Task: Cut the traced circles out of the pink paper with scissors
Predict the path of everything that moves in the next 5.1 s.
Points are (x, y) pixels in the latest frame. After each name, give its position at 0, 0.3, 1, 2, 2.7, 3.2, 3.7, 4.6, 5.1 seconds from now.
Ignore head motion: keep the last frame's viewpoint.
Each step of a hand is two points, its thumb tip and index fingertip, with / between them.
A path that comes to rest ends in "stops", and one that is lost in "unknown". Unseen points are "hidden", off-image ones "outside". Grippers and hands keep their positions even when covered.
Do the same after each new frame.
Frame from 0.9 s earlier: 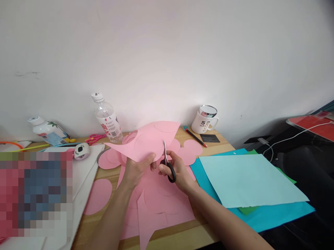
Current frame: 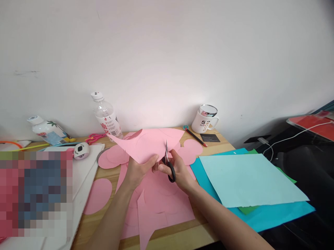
pink paper sheet with traced circles: (150, 144) (149, 144) (150, 145) (150, 144) (152, 145) (153, 145) (153, 145) (156, 144) (158, 143)
right hand: (157, 166)/(161, 154) (156, 167)/(160, 155) (156, 168)/(160, 154) (155, 167)/(161, 157) (153, 168)/(155, 159) (154, 167)/(158, 165) (153, 168)/(161, 169) (155, 170)/(159, 164) (155, 172)/(158, 166)

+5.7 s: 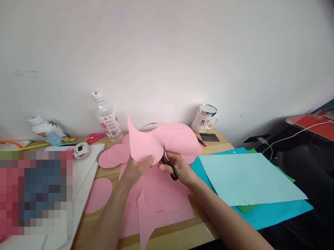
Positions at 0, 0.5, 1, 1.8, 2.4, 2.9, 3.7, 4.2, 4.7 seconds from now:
pink paper sheet with traced circles: (163, 141) (163, 142) (163, 142) (163, 142) (160, 142) (166, 141) (165, 142) (166, 143) (174, 143)
left hand: (156, 157)/(153, 149) (155, 155)/(153, 147) (154, 156)/(154, 150) (154, 156)/(152, 145) (153, 152)/(150, 142) (156, 155)/(153, 144) (154, 154)/(151, 149) (154, 152)/(151, 149) (157, 156)/(154, 150)

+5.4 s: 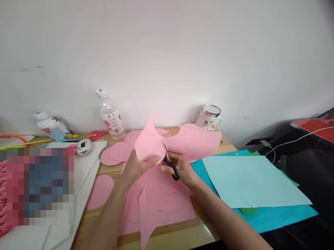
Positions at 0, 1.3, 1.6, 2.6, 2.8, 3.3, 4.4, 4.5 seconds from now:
pink paper sheet with traced circles: (181, 142) (189, 142) stops
left hand: (159, 156)/(158, 147) (155, 151)/(152, 154) (161, 154)/(158, 157) (160, 157)/(151, 166) (160, 157)/(151, 166) (159, 155)/(151, 162) (161, 157)/(156, 164) (161, 157)/(155, 165)

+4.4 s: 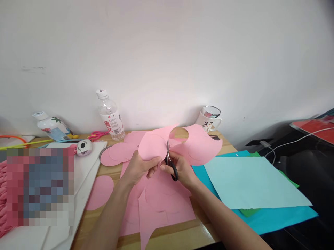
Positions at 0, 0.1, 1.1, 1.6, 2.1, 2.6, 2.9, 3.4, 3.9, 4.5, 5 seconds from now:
pink paper sheet with traced circles: (190, 145) (191, 144) (181, 143) (178, 143) (182, 145) (184, 145) (183, 145) (184, 144) (183, 143) (182, 143) (180, 144)
left hand: (161, 158)/(156, 165) (161, 158)/(155, 166) (159, 156)/(153, 162) (160, 156)/(154, 166) (161, 158)/(155, 162) (161, 158)/(153, 162) (162, 160)/(154, 161) (159, 157)/(149, 161) (159, 155)/(148, 161) (158, 149)/(154, 156) (160, 152)/(155, 161)

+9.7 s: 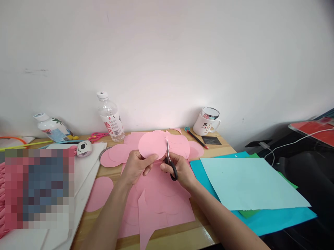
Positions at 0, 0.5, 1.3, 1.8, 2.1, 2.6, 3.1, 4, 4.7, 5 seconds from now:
black-handled scissors: (170, 160) (170, 160) (170, 160) (170, 160) (170, 160) (171, 160) (173, 158) (187, 151) (187, 151) (178, 151)
pink paper circle: (152, 146) (153, 146) (153, 144) (153, 144) (154, 145) (154, 145) (153, 143) (137, 143) stops
left hand: (159, 156)/(149, 166) (160, 157)/(151, 166) (159, 156)/(150, 163) (159, 156)/(149, 162) (159, 156)/(150, 163) (160, 159)/(150, 161) (158, 153)/(149, 160) (149, 150)/(148, 152) (156, 150)/(152, 153) (159, 153)/(156, 154)
right hand: (159, 166)/(164, 165) (160, 165)/(165, 164) (160, 163)/(165, 167) (159, 166)/(164, 165) (160, 166)/(164, 163) (160, 164)/(165, 165) (163, 160)/(167, 165) (178, 145)/(180, 148) (177, 146)/(179, 147) (168, 151)/(170, 146)

